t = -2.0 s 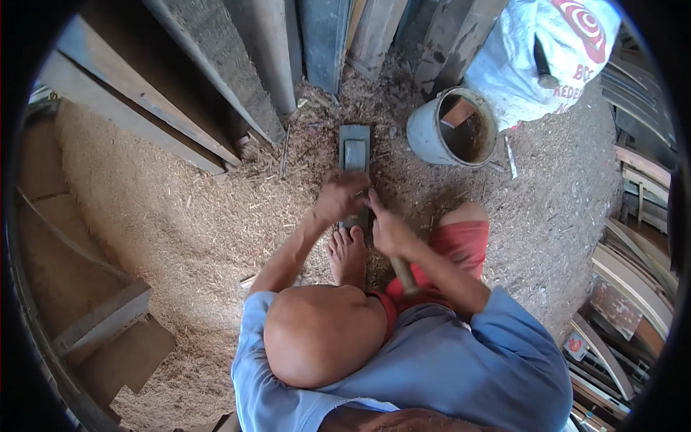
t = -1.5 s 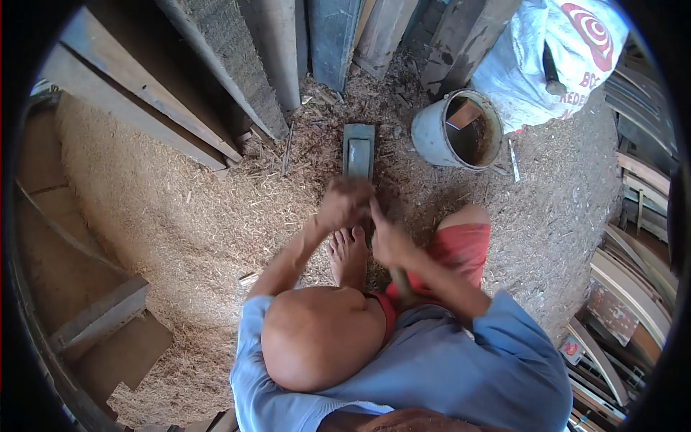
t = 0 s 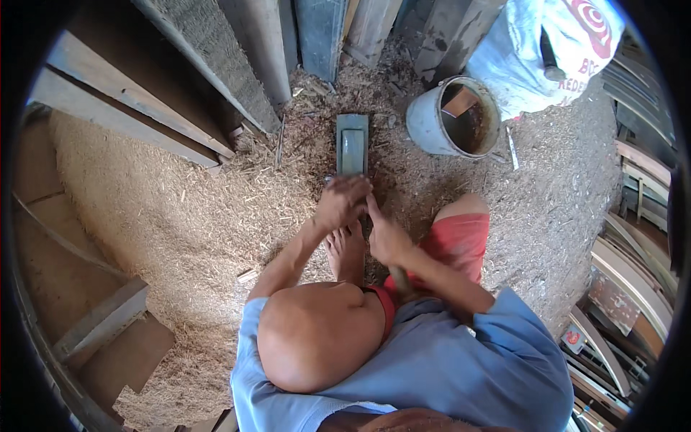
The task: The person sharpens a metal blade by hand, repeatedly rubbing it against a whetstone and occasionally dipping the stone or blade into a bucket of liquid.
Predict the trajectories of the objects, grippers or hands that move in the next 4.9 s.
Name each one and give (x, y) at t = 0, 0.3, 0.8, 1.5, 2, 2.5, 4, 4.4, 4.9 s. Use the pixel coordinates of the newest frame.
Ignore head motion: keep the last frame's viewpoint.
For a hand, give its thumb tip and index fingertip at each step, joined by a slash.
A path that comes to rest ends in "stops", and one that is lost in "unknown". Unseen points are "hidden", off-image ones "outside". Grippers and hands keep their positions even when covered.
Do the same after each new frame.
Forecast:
chisel with wooden handle: (387, 244) (378, 189) (380, 193) (386, 246) (387, 243) (386, 243) (386, 242) (388, 225) (387, 224)
left hand: (364, 200)/(369, 180) (356, 157)/(359, 134) (356, 157)/(358, 134) (361, 200)/(366, 183) (365, 199)/(367, 182) (364, 198)/(367, 182) (363, 198)/(364, 179) (364, 182)/(366, 163) (358, 184)/(359, 165)
right hand: (371, 225)/(373, 186) (365, 175)/(361, 142) (366, 179)/(365, 145) (372, 229)/(372, 191) (371, 223)/(374, 184) (371, 227)/(373, 187) (370, 226)/(370, 188) (370, 206)/(367, 174) (364, 205)/(362, 168)

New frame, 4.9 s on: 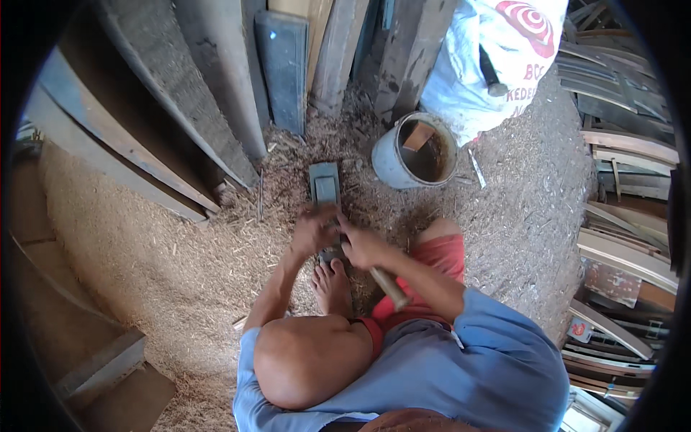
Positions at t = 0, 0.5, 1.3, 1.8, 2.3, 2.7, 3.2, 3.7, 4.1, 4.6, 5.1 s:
chisel with wooden handle: (366, 260) (370, 257) (351, 229) (354, 232) (354, 234) (364, 260) (366, 263) (364, 262) (367, 277) stops
left hand: (334, 228)/(333, 210) (339, 226)/(338, 208) (325, 199)/(324, 183) (327, 199)/(328, 182) (327, 201)/(330, 181) (338, 225)/(337, 206) (338, 226)/(339, 206) (339, 230)/(338, 209) (342, 241)/(341, 221) stops
right hand: (341, 246)/(336, 212) (347, 242)/(342, 206) (332, 218)/(330, 188) (333, 218)/(332, 186) (334, 218)/(334, 185) (343, 245)/(345, 206) (343, 239)/(340, 205) (343, 248)/(341, 213) (343, 259)/(344, 227) (344, 255)/(343, 218) (344, 253)/(342, 219)

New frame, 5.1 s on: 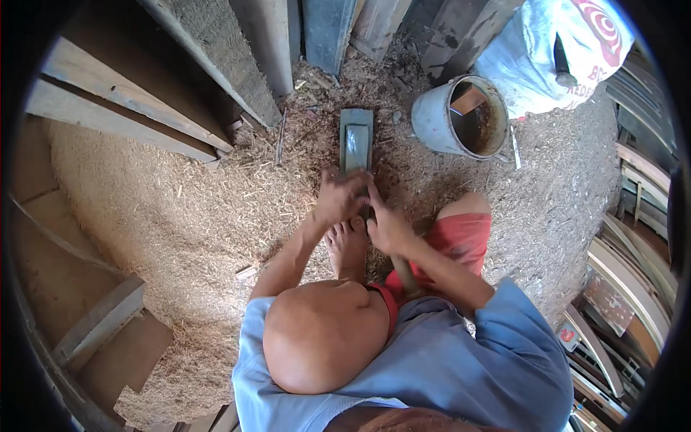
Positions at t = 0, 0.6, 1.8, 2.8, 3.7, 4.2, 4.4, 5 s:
chisel with wooden handle: (390, 238) (393, 192) (382, 204) (389, 208) (376, 203) (368, 216) (366, 215) (356, 227)
left hand: (368, 192)/(370, 170) (347, 156)/(348, 149) (327, 150)/(329, 143) (354, 169)/(365, 152) (330, 167)/(321, 153) (305, 167)/(310, 178) (296, 170)/(307, 173) (314, 185)/(308, 161)
right hand: (368, 210)/(372, 172) (381, 166)/(371, 166) (372, 199)/(365, 174) (379, 195)/(374, 158) (367, 199)/(361, 177) (358, 208)/(349, 184) (357, 210)/(348, 185) (350, 222)/(331, 204)

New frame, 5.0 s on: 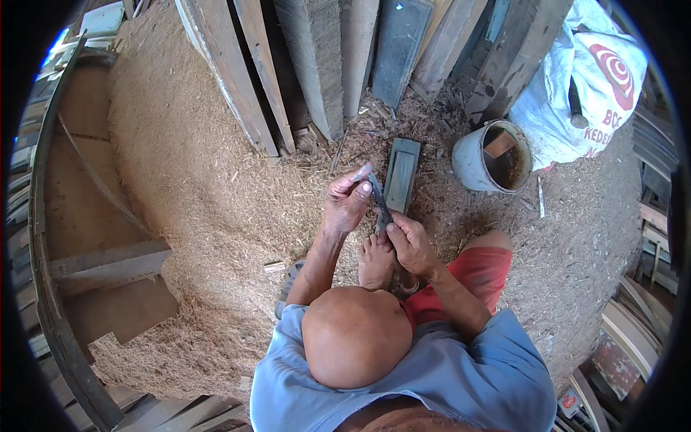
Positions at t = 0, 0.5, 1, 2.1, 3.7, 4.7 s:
chisel with wooden handle: (393, 231) (390, 229) (395, 228) (411, 236) (417, 259) (415, 256)
left hand: (366, 188)/(365, 168) (367, 187)/(367, 168) (371, 184)/(372, 167) (386, 181)/(386, 174) (403, 209)/(408, 193) (401, 212)/(406, 198)
right hand: (389, 225)/(376, 208) (391, 223)/(377, 213) (393, 222)/(381, 209) (406, 234)/(404, 202) (408, 239)/(412, 209) (405, 236)/(413, 201)

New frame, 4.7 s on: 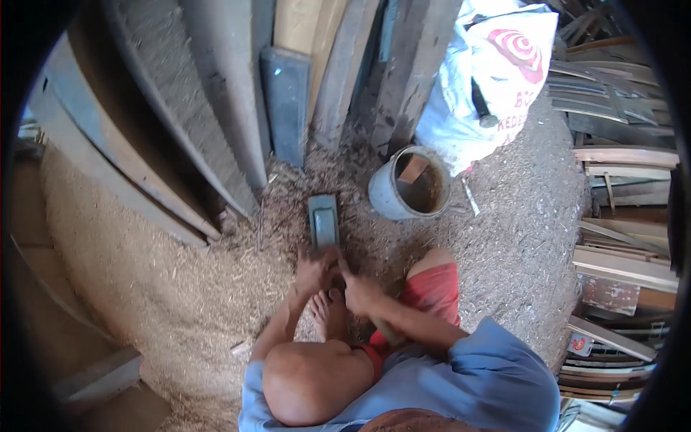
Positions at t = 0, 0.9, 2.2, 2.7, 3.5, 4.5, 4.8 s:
chisel with wooden handle: (364, 299) (367, 300) (356, 279) (370, 287) (375, 292) (370, 263) (359, 267)
left hand: (337, 263)/(338, 249) (341, 264)/(342, 250) (319, 233)/(322, 227) (321, 225)/(320, 219) (400, 202)/(394, 202) (310, 228)/(320, 210) (322, 237)/(326, 227)
right hand: (348, 285)/(345, 250) (353, 283)/(345, 247) (340, 273)/(332, 270) (355, 282)/(344, 278) (361, 281)/(358, 281) (362, 260)/(359, 244) (353, 260)/(347, 246)

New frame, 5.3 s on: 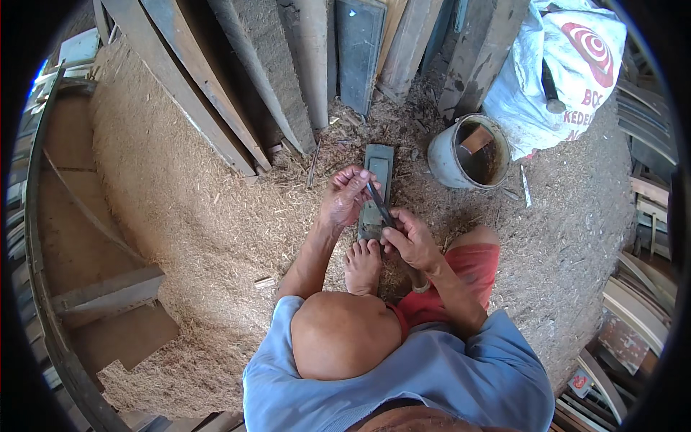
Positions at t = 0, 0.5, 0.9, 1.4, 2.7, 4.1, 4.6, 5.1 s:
left hand: (363, 175)/(365, 176) (361, 176)/(365, 179) (354, 177)/(361, 180) (358, 192)/(358, 169) (366, 186)/(364, 177) (382, 211)/(387, 192) (380, 199)/(387, 176) (377, 202)/(383, 179)
right hand: (387, 229)/(382, 218) (391, 231)/(382, 224) (390, 231)/(382, 223) (387, 235)/(372, 226) (391, 234)/(384, 205) (383, 226)/(384, 196) (381, 224)/(385, 194) (379, 220)/(384, 186)

